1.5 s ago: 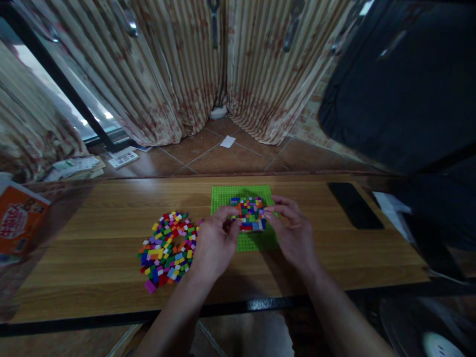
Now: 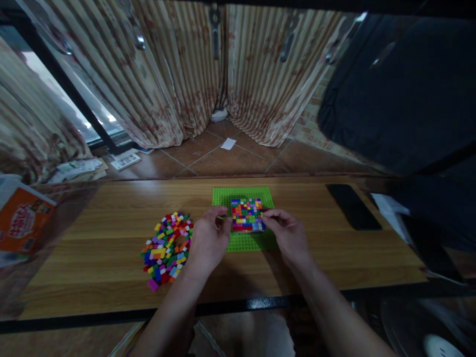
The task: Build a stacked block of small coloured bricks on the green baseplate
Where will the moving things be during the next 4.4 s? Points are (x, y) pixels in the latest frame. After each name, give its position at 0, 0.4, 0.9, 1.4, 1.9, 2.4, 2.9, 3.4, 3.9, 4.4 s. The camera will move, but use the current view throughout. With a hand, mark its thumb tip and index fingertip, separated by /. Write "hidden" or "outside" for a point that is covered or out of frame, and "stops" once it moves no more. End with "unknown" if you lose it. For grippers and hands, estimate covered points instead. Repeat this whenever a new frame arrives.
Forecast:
small dark indigo brick: hidden hidden hidden hidden (204, 255) (257, 219) (266, 221) (262, 224) (262, 225) hidden
left hand: (228, 218)/(230, 213) (192, 203)/(193, 199) (184, 203)/(186, 199) (185, 205)/(189, 200) (190, 205)/(193, 201) (201, 208)/(204, 205) (214, 212)/(219, 212) (215, 215)/(221, 212) (219, 217)/(224, 214) (201, 211)/(207, 211)
right hand: (265, 216)/(267, 216) (242, 237)/(238, 237) (199, 274)/(193, 266) (204, 267)/(196, 265) (209, 257)/(202, 258) (258, 222)/(258, 217) (267, 220)/(269, 218) (262, 222)/(266, 220) (264, 221)/(268, 221) (259, 224)/(259, 225)

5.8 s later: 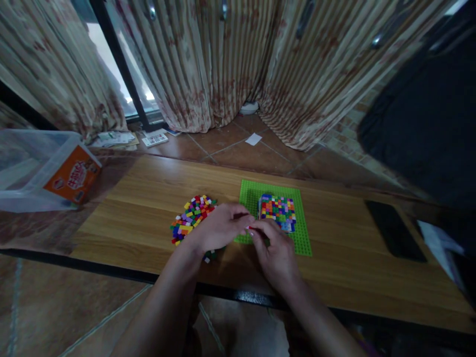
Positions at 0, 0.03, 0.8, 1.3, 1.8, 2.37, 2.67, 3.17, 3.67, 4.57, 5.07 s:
small pink brick: (248, 229) (249, 229) (268, 222) (265, 222) (261, 220) (261, 221) (261, 220) (269, 218) (259, 228) (268, 221) (267, 219)
left hand: (253, 220)/(254, 229) (255, 221)/(255, 231) (263, 222)/(261, 219) (256, 226)/(263, 222) (256, 229)/(267, 227) (255, 231)/(267, 234) (256, 232)/(265, 236) (256, 227)/(265, 223) (259, 229)/(266, 219) (258, 228)/(268, 228) (257, 229)/(266, 231)
right hand: (252, 231)/(246, 231) (254, 230)/(247, 230) (273, 224)/(270, 221) (271, 224)/(263, 221) (267, 222)/(263, 222) (268, 225)/(259, 221) (268, 225)/(257, 221) (276, 223)/(268, 215) (261, 232)/(255, 225) (272, 222)/(268, 217) (269, 222)/(266, 219)

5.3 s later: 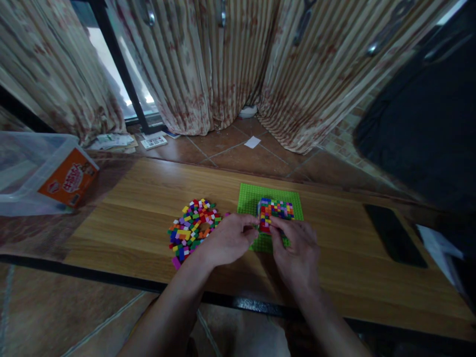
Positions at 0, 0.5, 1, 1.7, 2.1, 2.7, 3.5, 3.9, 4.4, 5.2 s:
small pink brick: hidden hidden hidden (226, 234) (238, 242) (276, 229) (271, 226) (269, 225) (269, 225) (265, 226)
left hand: (255, 234)/(265, 233) (241, 220)/(247, 222) (232, 215)/(239, 217) (226, 213)/(234, 212) (226, 212)/(233, 214) (228, 213)/(230, 222) (223, 212)/(227, 219) (222, 212)/(227, 218) (213, 206)/(220, 209) (176, 201)/(179, 197)
right hand: (272, 227)/(269, 221) (273, 229)/(270, 216) (273, 230)/(268, 219) (228, 238)/(228, 236) (241, 242)/(233, 238) (280, 229)/(276, 226) (274, 224)/(273, 224) (285, 233)/(269, 227) (286, 235)/(271, 227) (215, 262)/(207, 256)

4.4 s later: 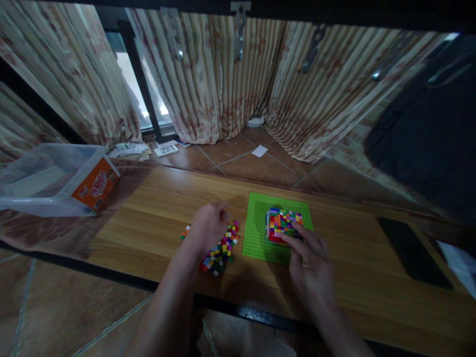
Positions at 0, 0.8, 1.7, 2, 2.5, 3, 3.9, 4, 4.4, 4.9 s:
left hand: (224, 213)/(231, 216) (190, 207)/(192, 203) (186, 211)/(190, 210) (187, 212)/(191, 212) (185, 220)/(187, 221) (197, 225)/(199, 231) (198, 222)/(202, 230) (198, 222)/(201, 229) (200, 217)/(202, 221) (204, 214)/(205, 219)
right hand: (297, 245)/(281, 237) (226, 269)/(219, 262) (199, 261)/(200, 259) (223, 249)/(222, 248) (227, 283)/(226, 270) (224, 246)/(218, 249) (227, 246)/(223, 241) (227, 246)/(224, 239) (224, 245)/(223, 241) (229, 242)/(227, 246)

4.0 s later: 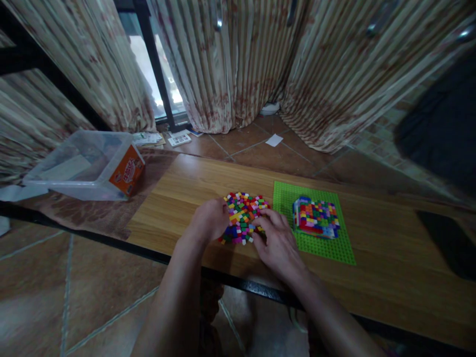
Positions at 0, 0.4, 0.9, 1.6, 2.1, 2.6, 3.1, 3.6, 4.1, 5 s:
small light blue brick: (257, 229) (254, 228) (256, 227) (315, 224) (310, 221) stops
small dark blue brick: (258, 247) (258, 247) (258, 247) (258, 247) (258, 247) (258, 247) (258, 247) (261, 247) (267, 240) (295, 234)
left hand: (225, 208)/(227, 215) (228, 203)/(228, 207) (232, 200)/(231, 205) (250, 203)/(246, 206) (249, 202)/(245, 203) (250, 203)/(246, 205) (249, 204)/(246, 209) (250, 205)/(249, 209) (255, 206)/(254, 212) (255, 207)/(253, 210)
right hand: (255, 232)/(252, 225) (253, 231)/(250, 228) (261, 227)/(259, 231) (331, 227)/(322, 225) (321, 223)/(313, 227) (323, 226)/(311, 227) (335, 233)/(324, 229) (280, 253)/(276, 254) (287, 245)/(285, 247) (317, 238)/(308, 231)

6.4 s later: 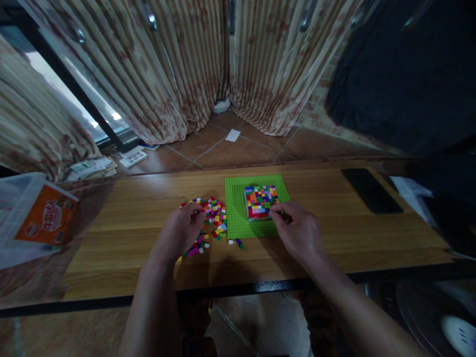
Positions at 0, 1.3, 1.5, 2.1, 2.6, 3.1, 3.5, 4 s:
small dark green brick: (242, 246) (242, 246) (242, 246) (239, 244) (262, 220) (265, 210) stops
right hand: (274, 211)/(269, 213) (274, 217)/(264, 210) (262, 228)/(257, 226) (243, 245)/(240, 247) (266, 223)/(258, 219) (271, 213)/(263, 210) (272, 211)/(269, 208) (276, 215)/(266, 211)

